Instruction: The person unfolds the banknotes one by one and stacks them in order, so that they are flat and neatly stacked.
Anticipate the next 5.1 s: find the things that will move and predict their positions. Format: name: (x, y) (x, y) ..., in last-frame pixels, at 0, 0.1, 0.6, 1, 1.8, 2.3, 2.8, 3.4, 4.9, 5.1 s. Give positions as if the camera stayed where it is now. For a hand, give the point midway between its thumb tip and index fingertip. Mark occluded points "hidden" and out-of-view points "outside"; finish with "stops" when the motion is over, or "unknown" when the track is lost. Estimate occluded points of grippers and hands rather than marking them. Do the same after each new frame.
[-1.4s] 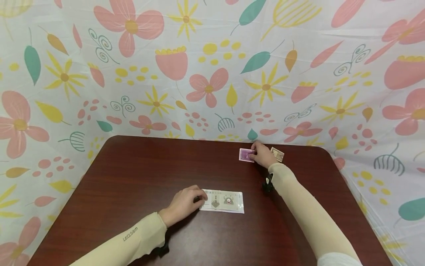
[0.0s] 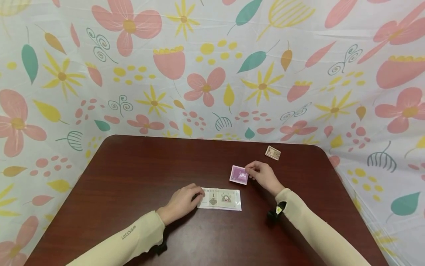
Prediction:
purple banknote: (239, 175) (238, 177) (228, 186) (224, 189) (220, 188) (219, 187) (216, 185) (220, 186) (218, 198) (219, 198)
left hand: (211, 196) (210, 197) (211, 199) (216, 193) (219, 189) (218, 187) (215, 187) (211, 186) (212, 199) (212, 199)
right hand: (252, 169) (251, 171) (242, 180) (237, 184) (232, 182) (230, 180) (231, 179) (240, 181) (238, 194) (238, 195)

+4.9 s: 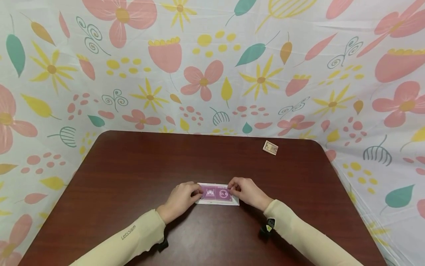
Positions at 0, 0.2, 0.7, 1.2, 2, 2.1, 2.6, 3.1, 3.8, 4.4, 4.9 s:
beige banknote: (270, 148) (270, 148) (270, 148) (270, 148) (269, 149) (269, 149) (262, 152) (255, 159) (236, 169) (223, 178) (218, 182)
left hand: (210, 195) (210, 195) (209, 195) (209, 195) (208, 194) (208, 194) (208, 194) (209, 193) (210, 192) (216, 185) (217, 180)
right hand: (236, 190) (236, 190) (260, 164) (282, 151) (281, 149) (282, 149) (277, 151) (269, 157) (252, 165) (238, 174) (232, 177)

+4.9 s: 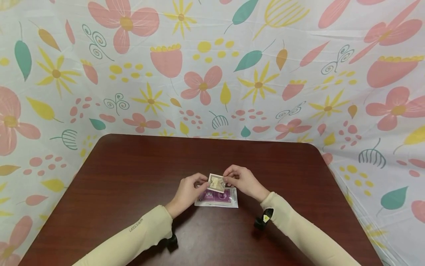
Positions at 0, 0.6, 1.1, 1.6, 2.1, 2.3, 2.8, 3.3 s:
left hand: (216, 182) (215, 183) (215, 184) (212, 180) (209, 178) (208, 178) (207, 180) (207, 184)
right hand: (230, 178) (229, 179) (228, 177) (227, 175) (233, 175) (235, 175) (237, 175) (236, 187)

